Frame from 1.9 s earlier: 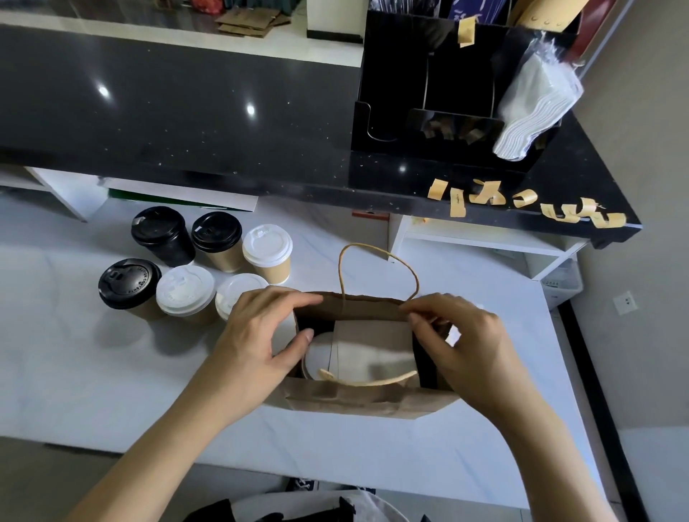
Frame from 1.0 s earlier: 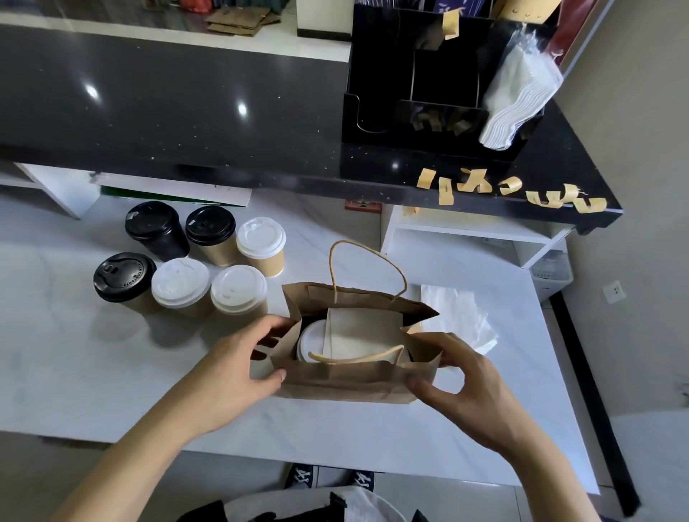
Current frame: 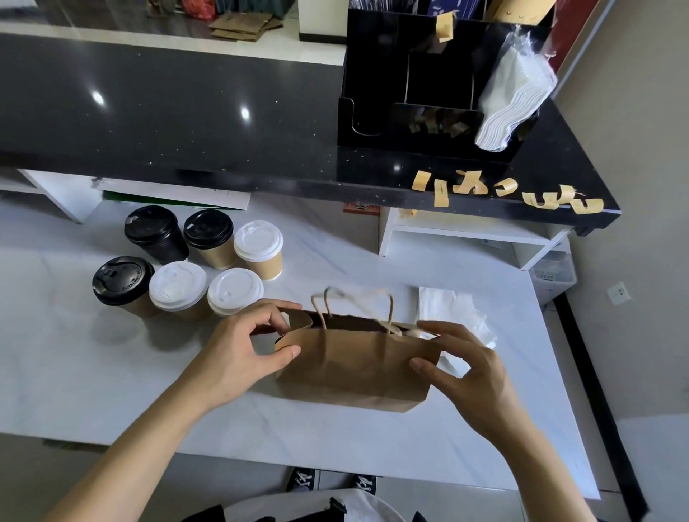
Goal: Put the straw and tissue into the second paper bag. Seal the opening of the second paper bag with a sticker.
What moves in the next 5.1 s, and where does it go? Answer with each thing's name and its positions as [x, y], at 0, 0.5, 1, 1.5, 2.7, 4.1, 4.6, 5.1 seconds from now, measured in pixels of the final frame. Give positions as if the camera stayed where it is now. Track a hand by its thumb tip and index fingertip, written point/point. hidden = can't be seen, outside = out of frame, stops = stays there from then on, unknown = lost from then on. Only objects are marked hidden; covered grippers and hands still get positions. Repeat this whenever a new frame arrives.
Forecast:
tan sealing sticker: [421, 181] [421, 181] [421, 181] [421, 181] [421, 179] [404, 302] [395, 315] [395, 333]
left hand: [298, 351]/[279, 342] [304, 351]/[323, 329] [346, 335]/[348, 316] [337, 331]/[345, 310] [372, 330]/[367, 322] [378, 328]/[370, 325] [376, 325]/[382, 323] [376, 326]/[376, 331]
right hand: [415, 364]/[418, 355] [412, 361]/[416, 338] [407, 348]/[409, 329] [399, 337]/[394, 325] [426, 186]/[423, 192] [404, 312]/[400, 314] [402, 327]/[392, 322] [406, 346]/[396, 329]

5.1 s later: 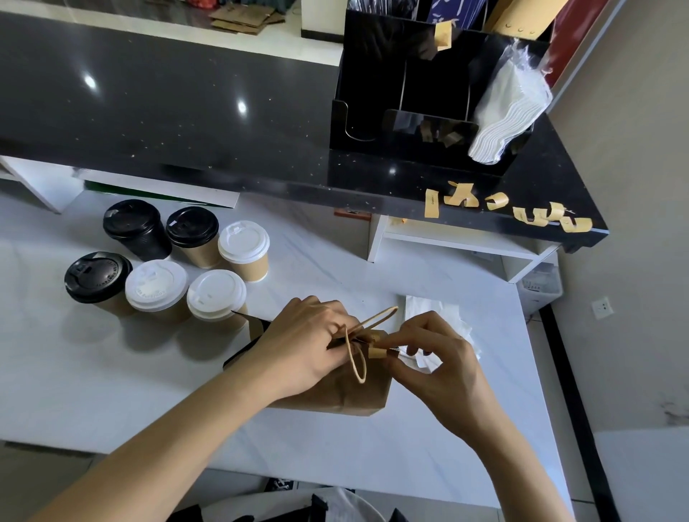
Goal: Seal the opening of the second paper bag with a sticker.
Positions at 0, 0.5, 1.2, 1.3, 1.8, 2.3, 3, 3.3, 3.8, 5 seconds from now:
brown paper bag with handles: [334, 383] [333, 387] [333, 387] [332, 387] [330, 386] [330, 385] [316, 368] [313, 370] stops
left hand: [359, 339]/[359, 343] [358, 341]/[361, 344] [360, 340]/[353, 344] [360, 341]/[353, 345] [359, 341]/[353, 342] [359, 341]/[351, 343] [276, 370]/[283, 321] [257, 363]/[265, 319] [246, 385]/[230, 317] [256, 361]/[263, 325]
right hand: [387, 361]/[377, 344] [383, 344]/[391, 349] [376, 355]/[366, 334] [376, 357]/[364, 336] [374, 357]/[370, 334] [378, 352]/[371, 334] [374, 354]/[372, 339] [389, 322]/[386, 314] [431, 243]/[437, 218] [446, 203]/[440, 199]

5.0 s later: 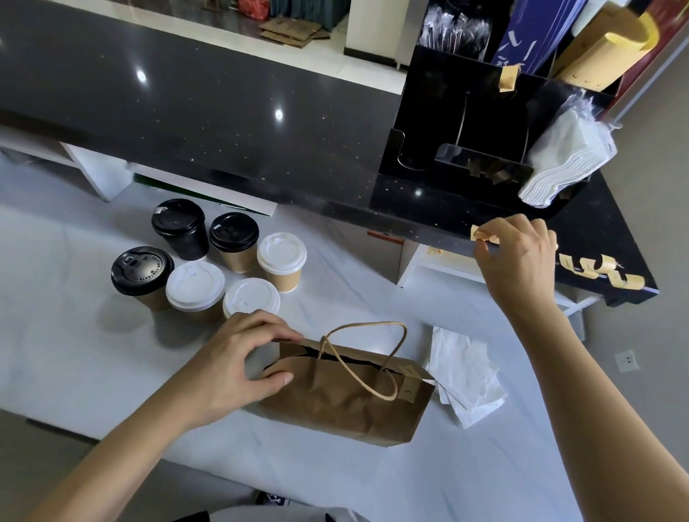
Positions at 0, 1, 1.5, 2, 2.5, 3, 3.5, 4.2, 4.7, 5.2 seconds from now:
brown paper bag with handles: [344, 393] [342, 393] [343, 394] [384, 405] [303, 398] [302, 402] [301, 406] [317, 397] [342, 391] [345, 389]
tan sealing sticker: [481, 234] [493, 195] [392, 225] [255, 321] [284, 336] [288, 346] [287, 358] stops
left hand: [291, 379]/[302, 343] [287, 367]/[301, 349] [291, 357]/[302, 346] [281, 363]/[283, 346] [282, 366]/[276, 333] [283, 362]/[288, 340] [281, 363]/[290, 342] [280, 359]/[290, 350] [289, 353]/[286, 351] [293, 367]/[290, 351]
right hand: [492, 242]/[486, 237] [512, 191]/[505, 190] [400, 225]/[393, 229] [266, 327]/[262, 326] [292, 337]/[289, 336] [293, 350]/[285, 346] [297, 367]/[283, 359] [319, 383]/[302, 379] [312, 396]/[303, 399] [315, 400]/[301, 396]

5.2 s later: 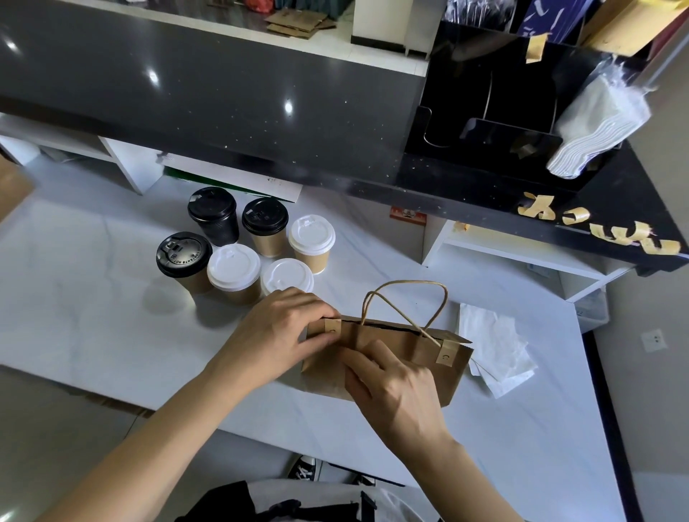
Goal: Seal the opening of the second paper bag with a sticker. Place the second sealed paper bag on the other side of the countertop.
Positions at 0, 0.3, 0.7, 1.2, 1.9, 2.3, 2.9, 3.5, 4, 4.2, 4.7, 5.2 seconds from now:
brown paper bag with handles: [385, 355] [377, 363] [383, 362] [381, 363] [368, 307] [235, 284] outside outside outside outside outside outside
tan sealing sticker: [447, 353] [447, 353] [447, 353] [437, 352] [427, 249] [291, 193] outside outside outside outside outside outside
tan sealing sticker: [333, 327] [331, 327] [330, 332] [323, 329] [294, 248] [130, 218] outside outside outside outside outside outside
left hand: [335, 335]/[331, 321] [335, 336]/[332, 327] [332, 362]/[318, 299] [340, 394]/[324, 355] [313, 369]/[281, 314] [192, 383]/[93, 308] outside outside outside outside outside outside
right hand: [357, 365]/[345, 361] [415, 360]/[407, 355] [477, 360]/[486, 335] [415, 399]/[437, 352] [427, 345]/[419, 301] [321, 304]/[315, 267] outside outside outside outside outside outside

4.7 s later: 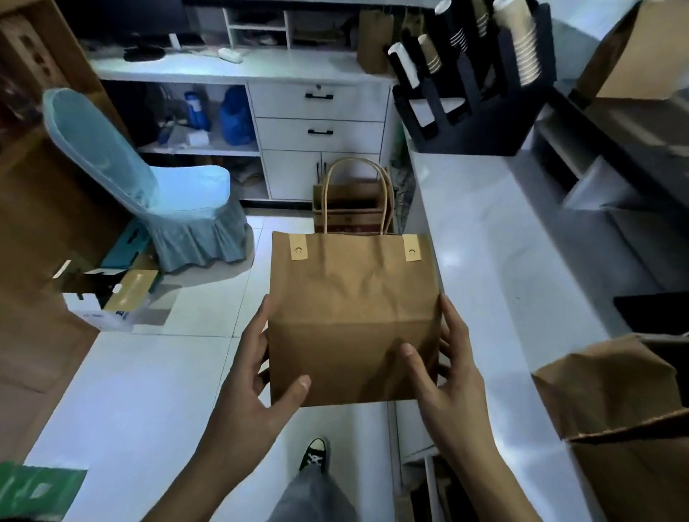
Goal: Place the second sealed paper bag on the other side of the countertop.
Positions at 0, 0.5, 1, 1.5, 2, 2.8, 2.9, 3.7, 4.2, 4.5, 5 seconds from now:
brown paper bag with handles: [353, 317] [342, 178] [373, 136] [460, 84] [560, 56] [640, 47] [640, 52] [669, 53] [677, 50] stops
tan sealing sticker: [411, 248] [386, 119] [412, 86] [507, 37] [628, 6] outside outside outside stops
tan sealing sticker: [298, 246] [310, 124] [348, 91] [445, 41] [556, 12] [658, 7] [656, 14] [686, 22] outside stops
left hand: [308, 375]/[270, 295] [306, 221]/[287, 163] [342, 169]/[328, 123] [424, 109]/[419, 68] [521, 81]/[528, 38] [590, 85]/[622, 28] [592, 90]/[622, 34] [627, 100]/[660, 46] [630, 102]/[662, 49] stops
right hand: [405, 340]/[447, 290] [379, 206]/[416, 172] [406, 155]/[436, 134] [489, 103]/[514, 89] [608, 74]/[636, 61] outside outside outside outside stops

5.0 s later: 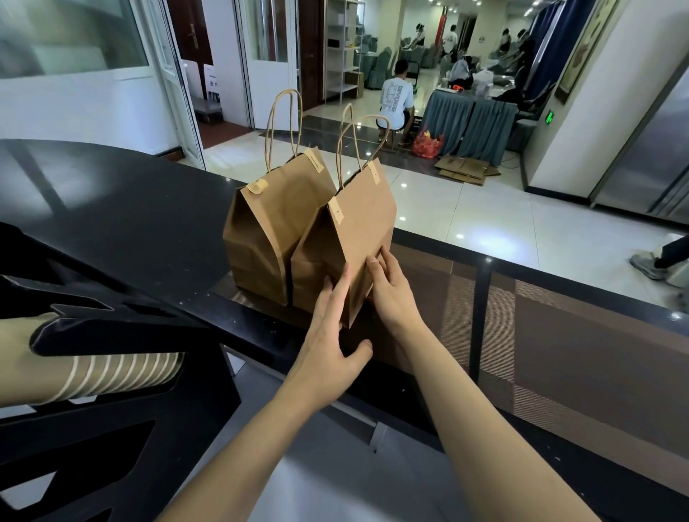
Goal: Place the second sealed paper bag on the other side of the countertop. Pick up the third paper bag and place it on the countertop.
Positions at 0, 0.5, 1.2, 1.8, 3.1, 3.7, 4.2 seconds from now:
left hand: [367, 339]/[346, 265] [371, 374]/[357, 304] outside/[526, 521] outside outside outside outside
right hand: [371, 255]/[382, 244] [405, 292]/[422, 268] outside unknown

